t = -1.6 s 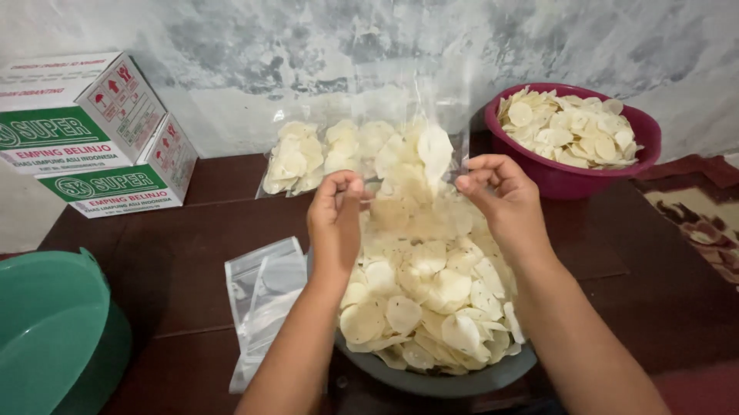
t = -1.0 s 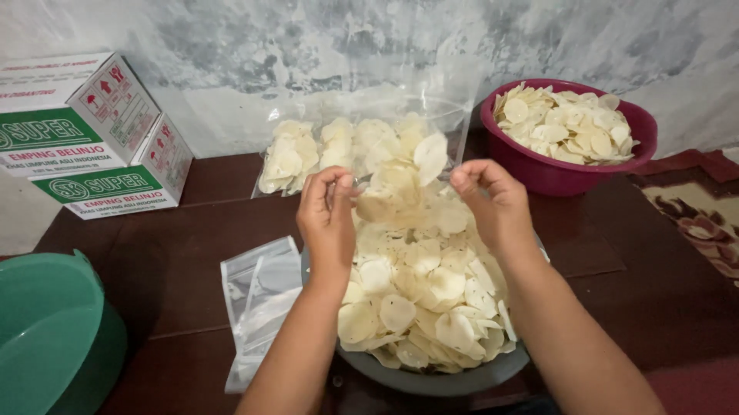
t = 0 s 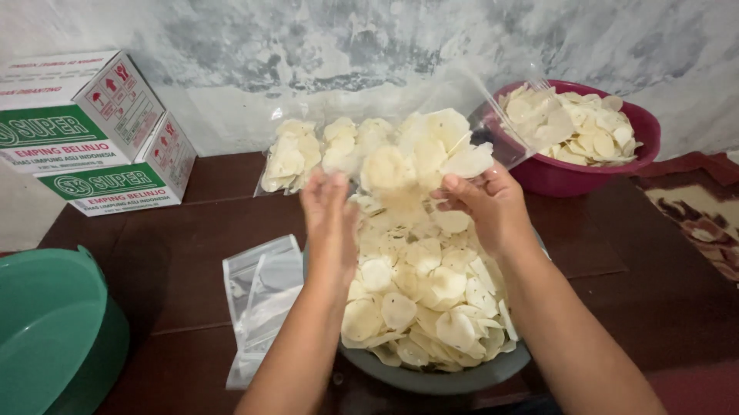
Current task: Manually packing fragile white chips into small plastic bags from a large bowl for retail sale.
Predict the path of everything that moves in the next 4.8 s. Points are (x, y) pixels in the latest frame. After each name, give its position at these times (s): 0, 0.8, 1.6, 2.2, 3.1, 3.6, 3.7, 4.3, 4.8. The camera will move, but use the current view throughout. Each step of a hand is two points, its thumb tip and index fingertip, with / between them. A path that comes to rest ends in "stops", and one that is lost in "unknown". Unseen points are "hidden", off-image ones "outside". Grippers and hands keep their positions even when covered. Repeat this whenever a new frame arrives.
clear plastic bag of chips: (430, 156) (403, 185) (408, 199) (409, 199) (418, 214) (419, 211) (418, 210) (415, 205) (409, 197)
left hand: (344, 174)/(325, 172) (350, 191)/(355, 179) (353, 195)/(342, 181) (357, 193)/(348, 182) (373, 205)/(348, 179) (366, 199)/(351, 181) (359, 198)/(351, 177) (365, 201)/(344, 181) (354, 198)/(338, 176)
right hand: (451, 181)/(458, 168) (482, 152)/(465, 159) (473, 226)/(436, 214) (454, 221)/(438, 219) (460, 250)/(418, 232) (471, 238)/(427, 199) (463, 230)/(427, 197) (478, 231)/(435, 209) (474, 241)/(435, 215)

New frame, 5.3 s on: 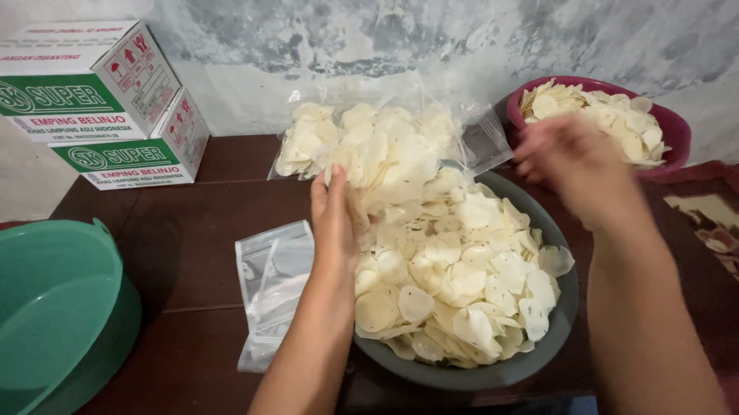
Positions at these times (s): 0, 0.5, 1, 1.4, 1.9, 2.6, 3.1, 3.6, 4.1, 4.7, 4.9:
clear plastic bag of chips: (404, 161) (409, 162) (408, 160) (405, 172) (412, 180) (414, 175) (439, 189) (446, 181) (395, 137) (380, 138) (375, 144)
round white chip: hidden hidden hidden (528, 155) (468, 158) hidden hidden hidden hidden hidden hidden
left hand: (335, 170)/(339, 162) (343, 165)/(344, 169) (339, 165)/(340, 168) (337, 177)/(343, 172) (350, 184)/(352, 174) (372, 195)/(327, 165) (453, 251)/(385, 159) (449, 224)/(395, 154) (410, 184)/(350, 135) (396, 186)/(335, 139) (393, 193)/(335, 149)
right hand: (535, 138)/(527, 136) (461, 227)/(453, 207) (457, 219)/(449, 195) (534, 159)/(560, 141) (470, 149)/(477, 151) (483, 181)/(464, 158) (496, 170)/(487, 182) (487, 159)/(487, 152) (393, 334)/(367, 300) (399, 292)/(385, 279) (425, 253)/(409, 249)

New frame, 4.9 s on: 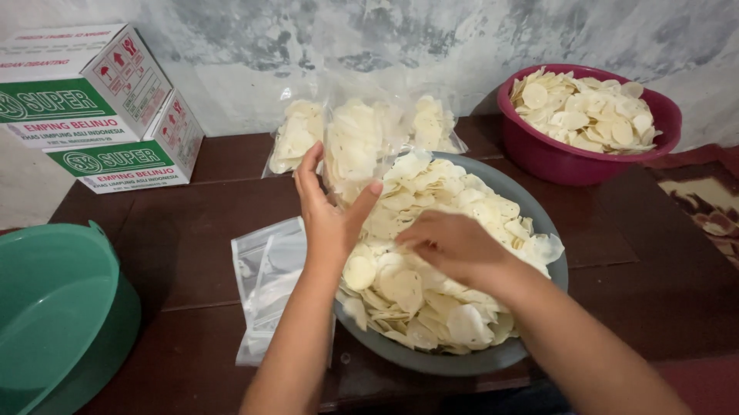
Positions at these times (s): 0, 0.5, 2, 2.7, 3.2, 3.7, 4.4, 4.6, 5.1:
clear plastic bag of chips: (360, 138) (364, 146) (393, 169) (392, 170) (417, 178) (412, 179) (411, 180) (413, 181) (398, 170)
round white chip: hidden hidden hidden (480, 160) (466, 146) (435, 166) hidden hidden hidden
left hand: (381, 187)/(320, 145) (383, 188)/(320, 149) (396, 210)/(337, 159) (394, 208)/(336, 155) (397, 219)/(361, 160) (395, 220)/(355, 161) (404, 222)/(362, 161) (409, 231)/(368, 164) (393, 213)/(333, 157)
right hand: (415, 246)/(399, 243) (332, 361)/(362, 303) (411, 244)/(403, 231) (486, 157)/(498, 130) (480, 136)/(506, 120) (458, 157)/(456, 148) (450, 165)/(459, 126) (451, 164)/(463, 135) (485, 161)/(477, 142)

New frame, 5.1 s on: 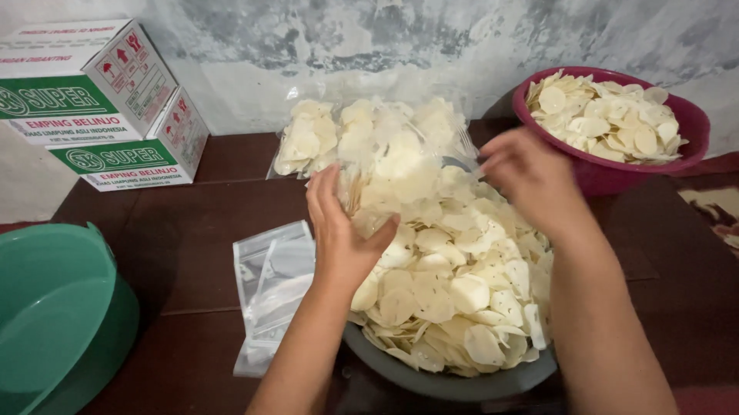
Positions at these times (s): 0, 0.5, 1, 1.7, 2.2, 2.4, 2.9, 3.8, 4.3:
clear plastic bag of chips: (404, 179) (407, 177) (404, 182) (419, 189) (415, 189) (410, 183) (405, 181) (420, 197) (424, 200)
round white chip: hidden hidden (493, 152) (450, 176) hidden hidden hidden hidden hidden
left hand: (398, 223)/(338, 165) (402, 227)/(343, 168) (400, 229)/(346, 172) (409, 239)/(364, 175) (414, 237)/(359, 171) (415, 240)/(343, 165) (414, 237)/(355, 172) (416, 245)/(366, 173) (420, 249)/(371, 177)
right hand: (495, 171)/(487, 152) (424, 221)/(452, 223) (499, 140)/(500, 115) (495, 147)/(481, 148) (544, 135)/(506, 136) (459, 195)/(459, 155) (448, 201)/(448, 189) (512, 156)/(517, 122) (482, 159)/(454, 166)

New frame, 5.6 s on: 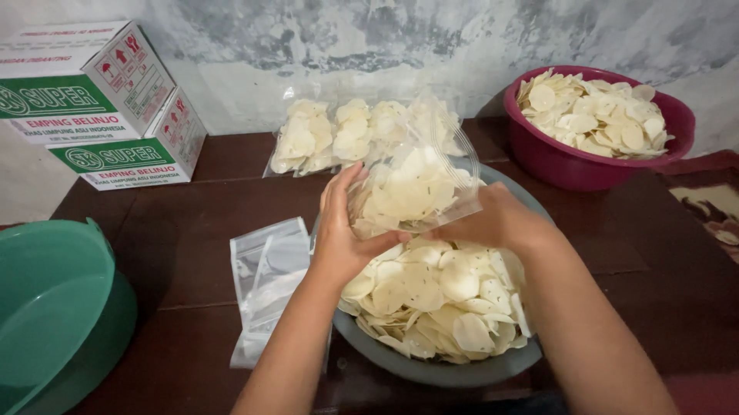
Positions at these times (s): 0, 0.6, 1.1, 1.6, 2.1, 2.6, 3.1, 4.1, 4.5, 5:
clear plastic bag of chips: (410, 187) (416, 191) (409, 185) (410, 182) (416, 194) (419, 196) (413, 198) (412, 196) (388, 172) (402, 182)
round white chip: hidden hidden hidden (462, 168) (459, 160) (440, 169) hidden hidden hidden hidden
left hand: (412, 243)/(360, 166) (413, 239)/(360, 165) (409, 233)/(350, 165) (408, 230)/(348, 162) (409, 241)/(372, 171) (413, 240)/(371, 168) (420, 246)/(376, 169) (420, 243)/(372, 173) (404, 216)/(343, 164) (415, 228)/(358, 168)
right hand: (439, 231)/(463, 218) (456, 199)/(442, 171) (455, 198)/(448, 165) (478, 170)/(479, 145) (476, 165)/(490, 146) (468, 165)/(464, 153) (441, 205)/(434, 165) (458, 189)/(453, 177) (513, 155)/(497, 149) (437, 231)/(443, 227)

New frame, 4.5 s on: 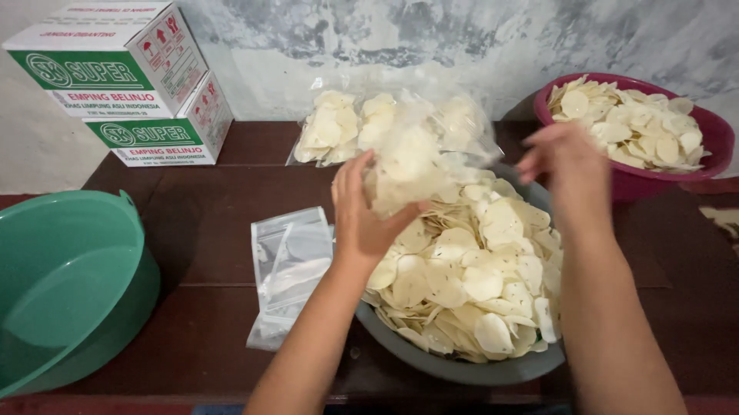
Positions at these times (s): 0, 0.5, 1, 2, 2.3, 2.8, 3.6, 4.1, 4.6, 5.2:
clear plastic bag of chips: (418, 164) (432, 174) (440, 182) (452, 196) (448, 196) (429, 180) (429, 184) (441, 192) (447, 191) (450, 192)
round white chip: hidden hidden hidden hidden hidden hidden (517, 166) (491, 171) (481, 172) hidden
left hand: (431, 208)/(373, 152) (441, 221)/(389, 157) (442, 226)/(393, 163) (444, 247)/(413, 171) (443, 246)/(410, 171) (434, 225)/(381, 164) (439, 231)/(385, 168) (438, 238)/(399, 171) (448, 243)/(406, 173) (453, 242)/(408, 172)
right hand: (547, 154)/(531, 147) (462, 226)/(467, 223) (538, 149)/(534, 125) (491, 176)/(500, 168) (500, 182)/(490, 161) (498, 227)/(496, 205) (538, 159)/(542, 140) (511, 170)/(516, 162) (488, 189)/(481, 158) (486, 193)/(481, 168)

